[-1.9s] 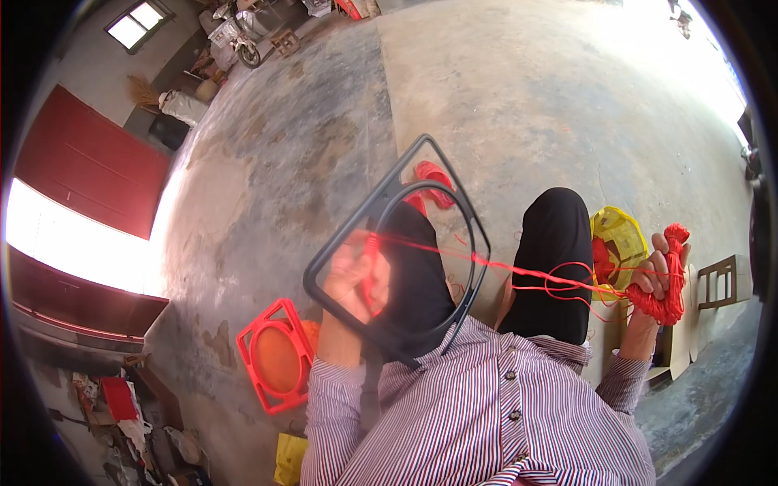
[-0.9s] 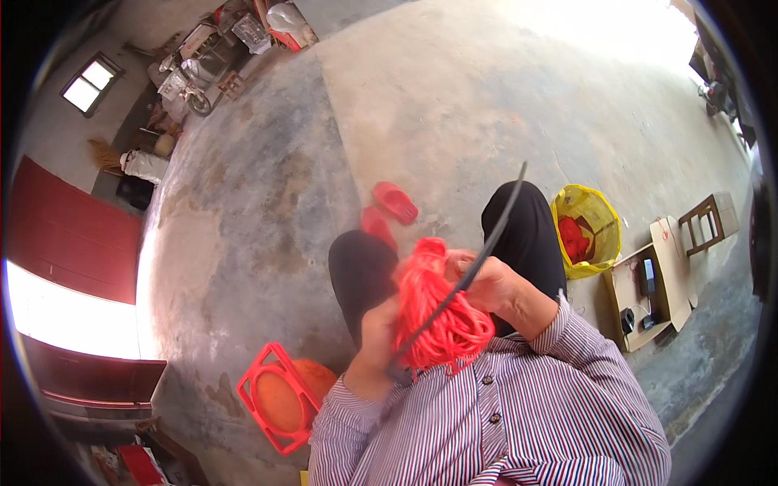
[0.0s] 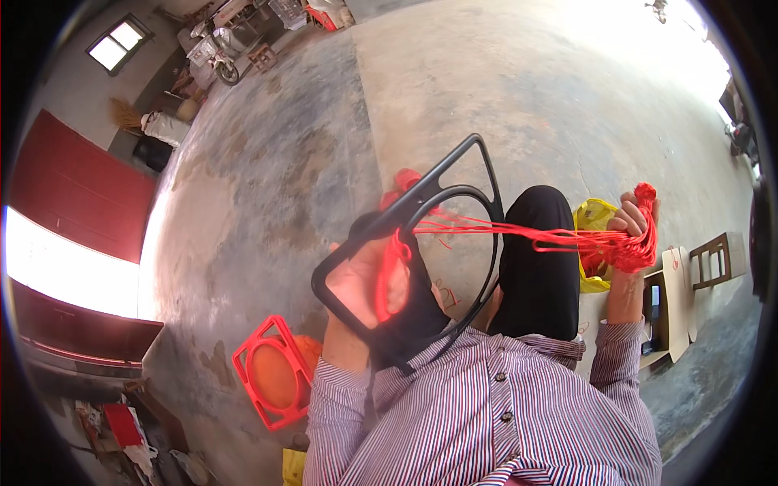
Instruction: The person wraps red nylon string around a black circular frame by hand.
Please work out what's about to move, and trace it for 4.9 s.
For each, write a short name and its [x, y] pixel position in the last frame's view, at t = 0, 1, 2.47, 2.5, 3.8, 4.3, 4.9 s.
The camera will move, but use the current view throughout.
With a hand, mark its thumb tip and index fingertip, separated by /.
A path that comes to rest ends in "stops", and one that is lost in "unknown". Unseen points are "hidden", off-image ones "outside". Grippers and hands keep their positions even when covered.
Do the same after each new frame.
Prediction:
black square frame with inner ring: [413, 258] [420, 258] [393, 262] [394, 262] [425, 259] [451, 255] [426, 254]
bundle of red nylon string: [637, 233] [509, 262] [657, 251] [659, 255] [477, 254] [438, 278] [529, 269]
left hand: [331, 244]/[393, 236] [365, 254]/[412, 242] [319, 262]/[360, 246] [322, 262]/[359, 245] [388, 261]/[407, 240] [407, 275]/[434, 247] [325, 246]/[408, 242]
right hand: [655, 199]/[642, 205] [526, 276]/[504, 239] [673, 220]/[662, 224] [675, 224]/[665, 225] [480, 246]/[464, 227] [478, 245]/[470, 240] [541, 248]/[513, 231]

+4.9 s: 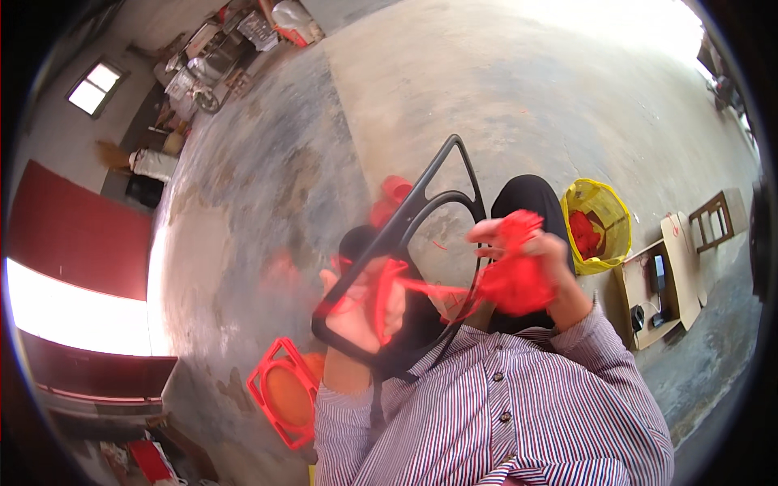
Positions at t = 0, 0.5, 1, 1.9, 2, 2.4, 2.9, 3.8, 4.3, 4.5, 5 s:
black square frame with inner ring: [406, 265] [377, 275] [375, 279] [481, 280] [466, 272] [394, 269] [368, 279] [430, 264] [459, 273] [417, 261] [382, 271]
bundle of red nylon string: [515, 265] [653, 227] [632, 239] [449, 304] [432, 270] [580, 252] [668, 231] [411, 296] [418, 259] [485, 281] [653, 223]
left hand: [307, 270]/[387, 256] [319, 286]/[344, 265] [334, 286]/[341, 262] [384, 270]/[426, 260] [370, 275]/[445, 277] [306, 274]/[363, 255] [316, 286]/[327, 263] [387, 284]/[405, 254] [345, 284]/[449, 280] [309, 278]/[399, 252] [306, 280]/[347, 261]
right hand: [524, 241]/[493, 228] [658, 200]/[647, 203] [638, 214]/[633, 216] [441, 252]/[408, 249] [446, 220]/[417, 216] [611, 205]/[577, 199] [672, 201]/[672, 208] [414, 280]/[425, 253] [441, 214]/[417, 223] [489, 260]/[470, 253] [653, 197]/[651, 202]

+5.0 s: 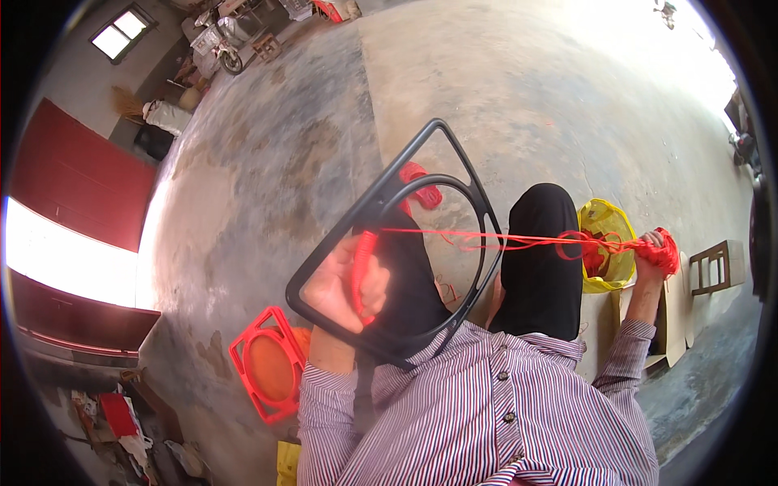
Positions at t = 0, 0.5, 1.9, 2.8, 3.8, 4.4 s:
black square frame with inner ring: [401, 250] [439, 245] [435, 248] [446, 249] [401, 250] [390, 258]
bundle of red nylon string: [659, 252] [456, 268] [497, 250] [440, 268] [658, 251] [636, 260]
left hand: [320, 249]/[366, 235] [395, 257]/[415, 237] [400, 252]/[420, 230] [419, 263]/[432, 225] [302, 248]/[363, 231] [345, 253]/[358, 231]
right hand: [663, 227]/[661, 232] [442, 250]/[429, 245] [494, 221]/[476, 220] [471, 268]/[457, 245] [681, 215]/[668, 229] [650, 232]/[636, 243]

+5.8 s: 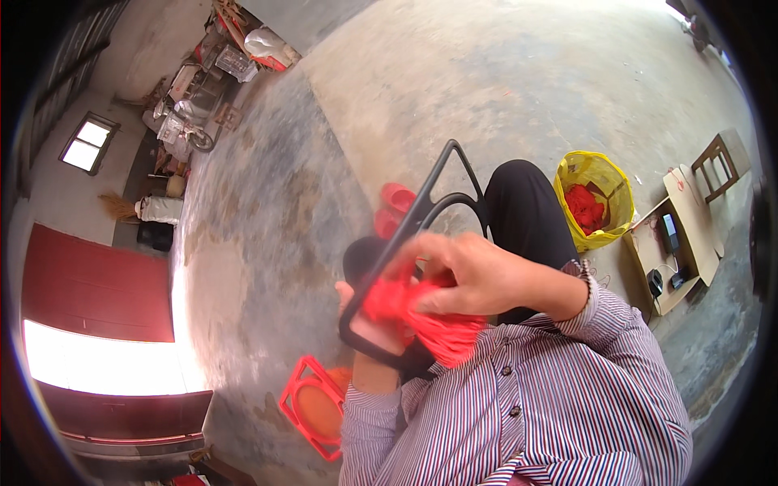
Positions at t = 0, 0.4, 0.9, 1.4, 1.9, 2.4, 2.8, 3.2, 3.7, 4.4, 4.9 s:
black square frame with inner ring: [419, 261] [432, 273] [388, 276] [381, 285] [402, 260] [410, 253] [404, 259] [379, 269] [369, 285] [372, 281] [421, 284]
bundle of red nylon string: [425, 313] [417, 320] [496, 264] [627, 182] [391, 232] [386, 204] [382, 206] [479, 133] [493, 298] [507, 247] [392, 271]
left hand: [334, 283]/[397, 254] [363, 293]/[420, 269] [295, 307]/[358, 276] [330, 301]/[345, 272] [368, 313]/[371, 272] [388, 315]/[385, 282] [395, 323]/[398, 294] [362, 319]/[350, 287] [303, 330]/[335, 290] [317, 290]/[322, 279] [381, 300]/[360, 273]
right hand: [424, 309]/[412, 274] [438, 257]/[419, 257] [501, 232]/[467, 226] [630, 150]/[627, 158] [407, 212]/[394, 204] [422, 174]/[403, 182] [407, 221]/[396, 184] [533, 100]/[496, 93] [482, 271]/[472, 280] [503, 215]/[494, 222] [398, 266]/[399, 263]

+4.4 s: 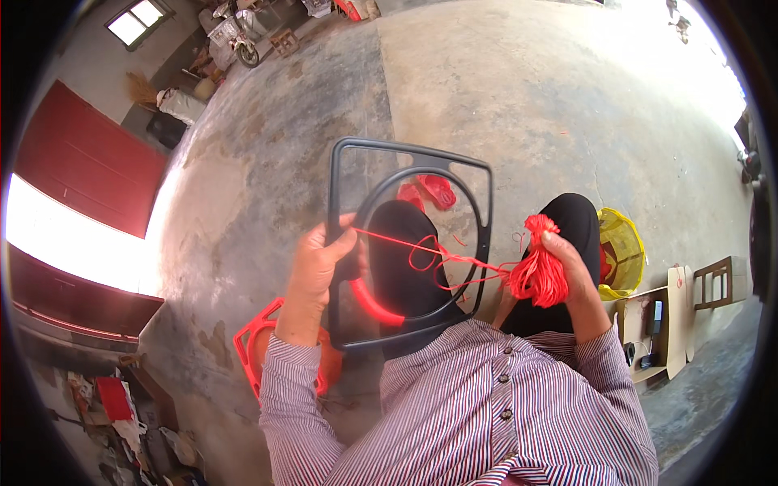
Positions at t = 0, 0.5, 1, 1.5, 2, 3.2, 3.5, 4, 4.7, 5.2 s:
black square frame with inner ring: [408, 243] [456, 263] [457, 263] [441, 262] [430, 270] [442, 258] [447, 265] [450, 260] [464, 256] [477, 259]
bundle of red nylon string: [539, 262] [429, 241] [415, 236] [574, 220] [654, 241] [619, 209] [655, 244] [470, 299] [441, 240] [442, 239]
left hand: [351, 229]/[356, 222] [413, 264]/[400, 230] [421, 268]/[416, 250] [399, 266]/[392, 257] [380, 260]/[386, 269] [405, 270]/[398, 263] [407, 264]/[403, 264] [413, 263]/[417, 267] [428, 274]/[427, 269] [455, 272]/[455, 268]
right hand: [548, 232]/[534, 236] [438, 238]/[436, 236] [467, 250]/[457, 231] [619, 194]/[583, 184] [665, 219]/[654, 199] [645, 198]/[627, 178] [670, 219]/[658, 221] [455, 301]/[447, 291] [447, 253]/[439, 226] [459, 257]/[460, 234]

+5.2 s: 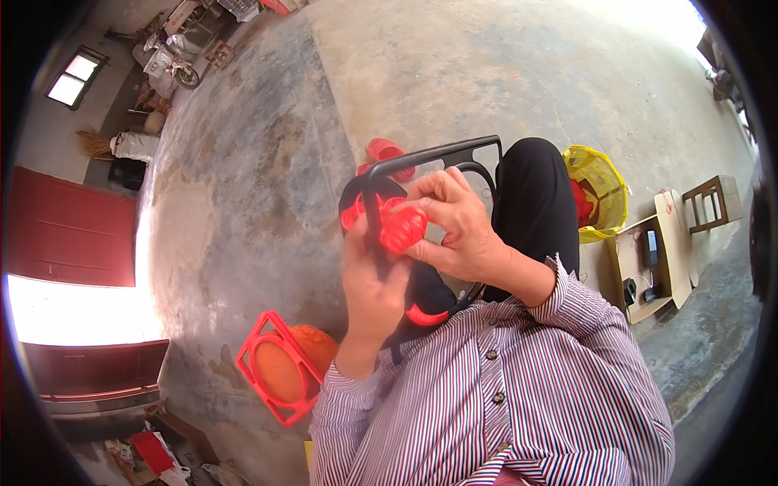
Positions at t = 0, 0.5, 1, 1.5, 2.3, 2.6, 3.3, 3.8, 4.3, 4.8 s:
black square frame with inner ring: [432, 237] [408, 245] [416, 237] [415, 239] [434, 234] [406, 243] [405, 240] [417, 237] [398, 243] [399, 246]
bundle of red nylon string: [389, 225] [677, 187] [428, 249] [440, 243] [410, 209] [621, 211] [533, 210] [374, 227] [639, 204] [597, 200]
left hand: [411, 256]/[410, 252] [365, 257]/[362, 252] [381, 252]/[381, 246] [380, 250]/[383, 257] [404, 248]/[397, 222] [364, 255]/[357, 249] [367, 252]/[372, 257] [392, 257]/[372, 220] [358, 255]/[352, 250] [353, 253]/[361, 255]
right hand: [413, 239]/[406, 214] [685, 154]/[676, 159] [422, 241]/[402, 235] [428, 243]/[421, 237] [427, 231]/[423, 192] [635, 167]/[613, 183] [528, 193]/[524, 187] [423, 237]/[416, 193] [660, 150]/[630, 160] [603, 167]/[591, 160]

